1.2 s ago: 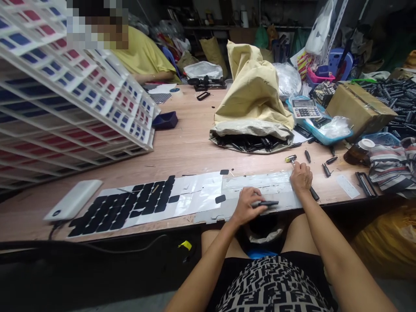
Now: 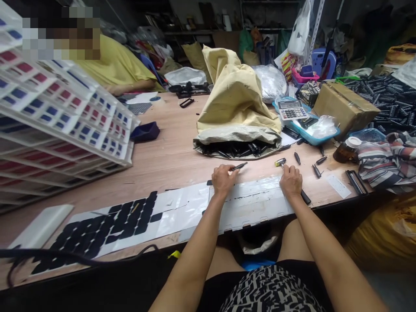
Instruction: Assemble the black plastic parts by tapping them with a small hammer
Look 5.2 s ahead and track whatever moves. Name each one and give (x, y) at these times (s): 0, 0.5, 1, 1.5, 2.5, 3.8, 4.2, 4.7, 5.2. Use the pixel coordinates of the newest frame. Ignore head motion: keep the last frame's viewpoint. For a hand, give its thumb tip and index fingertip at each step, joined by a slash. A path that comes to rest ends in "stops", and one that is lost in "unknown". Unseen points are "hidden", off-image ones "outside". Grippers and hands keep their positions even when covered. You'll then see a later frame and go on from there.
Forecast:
small hammer with yellow tip: (285, 168) (281, 169) (252, 188) (257, 188) (284, 169) (284, 170) (284, 170) (270, 178) (257, 187)
black plastic part: (238, 167) (252, 188) (246, 186) (249, 186) (258, 231) hidden hidden hidden hidden
black plastic part: hidden hidden hidden hidden hidden (222, 160) (248, 188) stops
left hand: (238, 170)/(237, 169) (249, 190)/(249, 185) (249, 189)/(247, 186) (248, 189)/(247, 186) (254, 232)/(255, 226) (226, 161)/(225, 164) (248, 190)/(246, 188) (251, 189)/(248, 186) (251, 189)/(249, 185)
right hand: (287, 173)/(285, 168) (284, 173)/(281, 167) (258, 193)/(252, 188) (262, 193)/(257, 187) (286, 173)/(286, 170) (286, 175)/(285, 170) (286, 175)/(285, 170) (273, 183)/(269, 177) (262, 193)/(257, 187)

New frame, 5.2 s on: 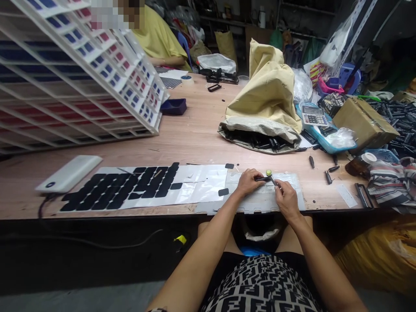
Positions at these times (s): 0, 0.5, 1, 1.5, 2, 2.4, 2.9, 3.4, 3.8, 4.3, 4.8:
small hammer with yellow tip: (274, 181) (298, 173) (298, 173) (298, 173) (297, 173) (296, 172) (297, 172) (297, 173) (286, 177) (275, 183) (293, 176)
black plastic part: (263, 179) (264, 180) (263, 207) hidden hidden hidden hidden hidden hidden hidden hidden
left hand: (265, 182)/(263, 179) (264, 182)/(263, 180) (264, 209)/(264, 205) (264, 227)/(266, 219) (258, 147)/(257, 148) (258, 141)/(253, 141) (259, 146)/(254, 145) (265, 183)/(264, 180) stops
right hand: (277, 188)/(273, 182) (299, 178)/(297, 172) (300, 177)/(299, 172) (300, 177)/(299, 172) (299, 177)/(299, 172) (299, 178)/(298, 173) (299, 178)/(299, 173) (300, 177)/(299, 173) (289, 182)/(285, 176) (278, 189)/(274, 183) (296, 180)/(293, 175)

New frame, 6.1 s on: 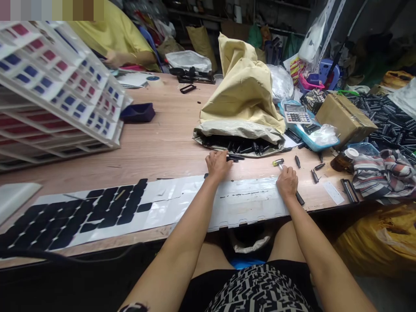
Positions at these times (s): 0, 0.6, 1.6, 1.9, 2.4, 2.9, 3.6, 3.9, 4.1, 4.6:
small hammer with yellow tip: (282, 169) (282, 169) (257, 188) (262, 188) (277, 171) stops
black plastic part: (231, 159) (252, 188) (246, 186) (248, 187) (249, 187) (253, 224) hidden hidden hidden hidden
black plastic part: (237, 158) (237, 158) (237, 158) (237, 158) (237, 158) (237, 158) (237, 158) (238, 159) (244, 168) (251, 184)
left hand: (231, 161)/(230, 153) (252, 189)/(252, 184) (253, 188)/(251, 185) (253, 188)/(250, 185) (252, 189)/(249, 186) (255, 222)/(254, 217) (236, 161)/(235, 153) (237, 161)/(236, 158) (244, 172)/(243, 170) (250, 188)/(250, 183)
right hand: (284, 173)/(283, 169) (284, 173)/(283, 169) (261, 195)/(257, 189) (267, 193)/(262, 188) (281, 175)/(278, 170) (279, 173)/(275, 170) stops

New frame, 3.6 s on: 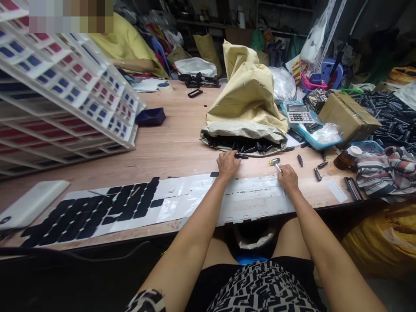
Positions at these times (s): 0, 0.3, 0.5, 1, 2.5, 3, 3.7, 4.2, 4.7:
black plastic part: (241, 157) (242, 158) (248, 167) (255, 182) (255, 182) (261, 220) hidden hidden hidden
black plastic part: hidden hidden hidden hidden hidden hidden hidden (231, 150) (253, 181)
left hand: (239, 160)/(238, 153) (241, 160)/(240, 158) (247, 170)/(247, 168) (254, 186)/(253, 181) (254, 185)/(253, 182) (258, 218)/(258, 214) (235, 156)/(234, 153) (232, 152)/(231, 149) (248, 185)/(250, 183)

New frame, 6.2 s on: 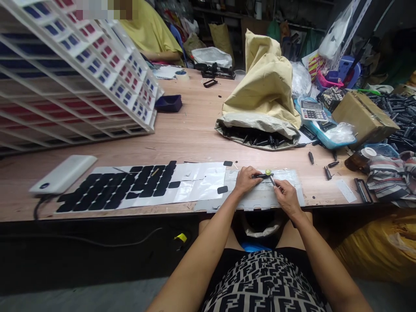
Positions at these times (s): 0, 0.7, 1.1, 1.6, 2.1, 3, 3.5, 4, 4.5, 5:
small hammer with yellow tip: (273, 181) (288, 161) (289, 161) (287, 163) (287, 163) (289, 162) (277, 183) (278, 184) (294, 168) (292, 166)
black plastic part: (262, 176) (265, 188) hidden hidden hidden hidden hidden hidden hidden hidden
black plastic part: hidden hidden hidden hidden (243, 146) (265, 178) (265, 177) (267, 177) (265, 177) (267, 217)
left hand: (261, 178)/(262, 174) (263, 192)/(264, 188) (266, 219)/(267, 216) (249, 138)/(246, 136) (247, 145)/(244, 145) (266, 180)/(265, 176) (266, 180)/(265, 176) (267, 179)/(267, 175) (266, 179)/(267, 176) (267, 219)/(268, 214)
right hand: (276, 186)/(272, 180) (290, 164)/(286, 163) (288, 165)/(287, 160) (288, 168)/(286, 158) (288, 168)/(286, 159) (290, 167)/(288, 162) (279, 190)/(274, 181) (280, 192)/(275, 183) (295, 174)/(292, 168) (294, 171)/(291, 165)

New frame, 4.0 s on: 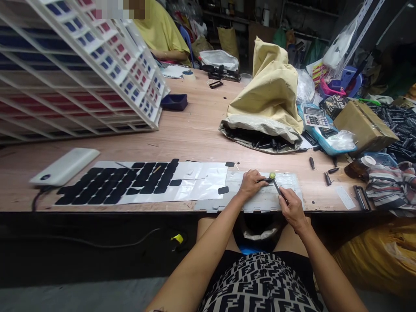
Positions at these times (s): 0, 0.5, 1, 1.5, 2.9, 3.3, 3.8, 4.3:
small hammer with yellow tip: (278, 188) (294, 173) (292, 171) (291, 171) (284, 176) (271, 186) (278, 185) (296, 170)
black plastic part: (267, 180) (266, 181) (266, 220) hidden hidden hidden hidden hidden
black plastic part: hidden hidden hidden hidden (267, 179) (268, 179) (267, 180) (268, 198)
left hand: (267, 183)/(268, 179) (267, 183)/(267, 179) (266, 223)/(267, 217) (255, 150)/(255, 150) (263, 182)/(264, 179) (264, 182)/(264, 179) (263, 182)/(265, 179) (262, 199)/(264, 196)
right hand: (280, 196)/(276, 187) (295, 179)/(292, 173) (294, 176)/(291, 170) (294, 176)/(292, 170) (286, 182)/(282, 175) (275, 194)/(269, 186) (282, 191)/(278, 184) (298, 174)/(294, 168)

